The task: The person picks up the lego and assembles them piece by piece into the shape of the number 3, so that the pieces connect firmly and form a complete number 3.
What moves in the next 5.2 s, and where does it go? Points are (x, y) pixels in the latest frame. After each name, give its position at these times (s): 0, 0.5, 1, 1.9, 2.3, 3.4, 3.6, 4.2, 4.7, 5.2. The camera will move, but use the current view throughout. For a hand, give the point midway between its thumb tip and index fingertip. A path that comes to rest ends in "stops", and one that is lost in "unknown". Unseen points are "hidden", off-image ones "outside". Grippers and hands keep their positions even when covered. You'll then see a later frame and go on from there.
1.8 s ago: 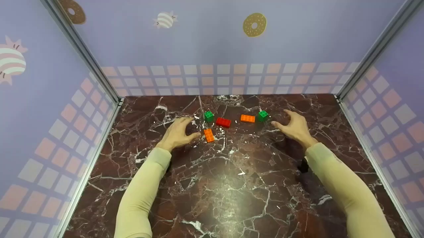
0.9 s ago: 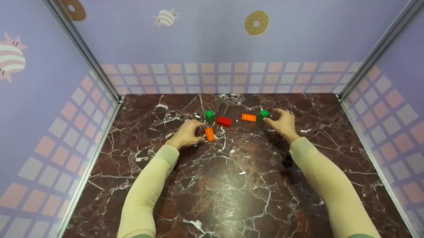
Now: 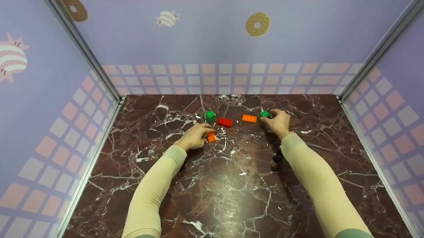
orange lego brick: (211, 137) (210, 137) (212, 137) (214, 136) (215, 137) (221, 139) (222, 140) stops
green lego brick: (264, 115) (264, 115) (264, 115) (260, 115) (257, 117) (245, 125) (242, 127) (238, 132) (235, 135) (230, 137)
left hand: (208, 132) (209, 133) (209, 133) (210, 134) (212, 135) (218, 137) (218, 138) stops
right hand: (264, 112) (263, 112) (263, 112) (259, 113) (256, 113) (244, 121) (241, 124) (237, 128) (233, 131) (229, 133)

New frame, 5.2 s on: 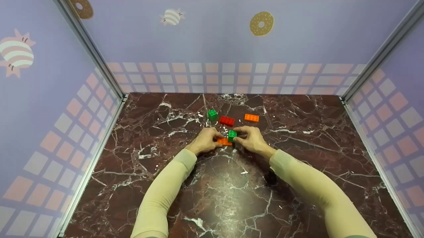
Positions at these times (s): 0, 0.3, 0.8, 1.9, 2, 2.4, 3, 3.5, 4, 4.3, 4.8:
right hand: (231, 132) (229, 132) (228, 133) (227, 135) (227, 135) (226, 135) (227, 135) (227, 133) (231, 124) (232, 122) (230, 119)

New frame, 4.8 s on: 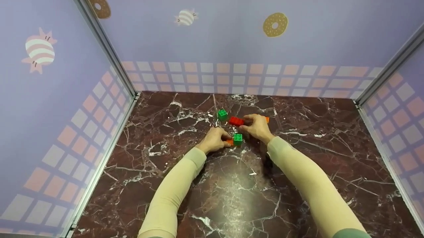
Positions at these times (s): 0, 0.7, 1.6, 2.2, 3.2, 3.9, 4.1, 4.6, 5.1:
red lego brick: (237, 121) (237, 121) (236, 121) (235, 120) (235, 119) (233, 122) (232, 124) (232, 126) (233, 131)
left hand: (230, 139) (230, 139) (229, 139) (229, 140) (229, 139) (225, 126) (225, 122) (227, 121) (229, 127)
right hand: (240, 120) (238, 120) (238, 120) (237, 118) (237, 118) (236, 121) (234, 122) (234, 126) (236, 129)

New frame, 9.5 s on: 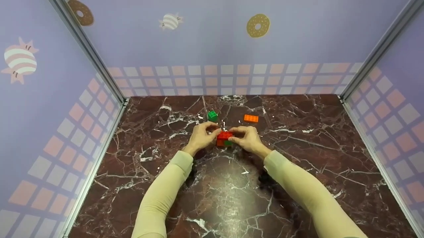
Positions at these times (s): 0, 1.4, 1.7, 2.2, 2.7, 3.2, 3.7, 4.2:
left hand: (217, 125) (208, 113) (208, 113) (209, 113) (209, 112) (209, 113) (210, 113) (212, 111)

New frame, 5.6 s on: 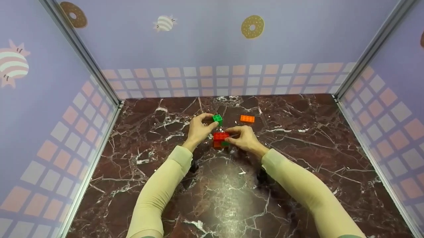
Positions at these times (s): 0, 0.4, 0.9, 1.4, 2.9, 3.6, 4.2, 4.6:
green lego brick: (217, 120) (220, 122) (224, 125) (226, 128) stops
left hand: (214, 117) (216, 120) (220, 122) (222, 126) stops

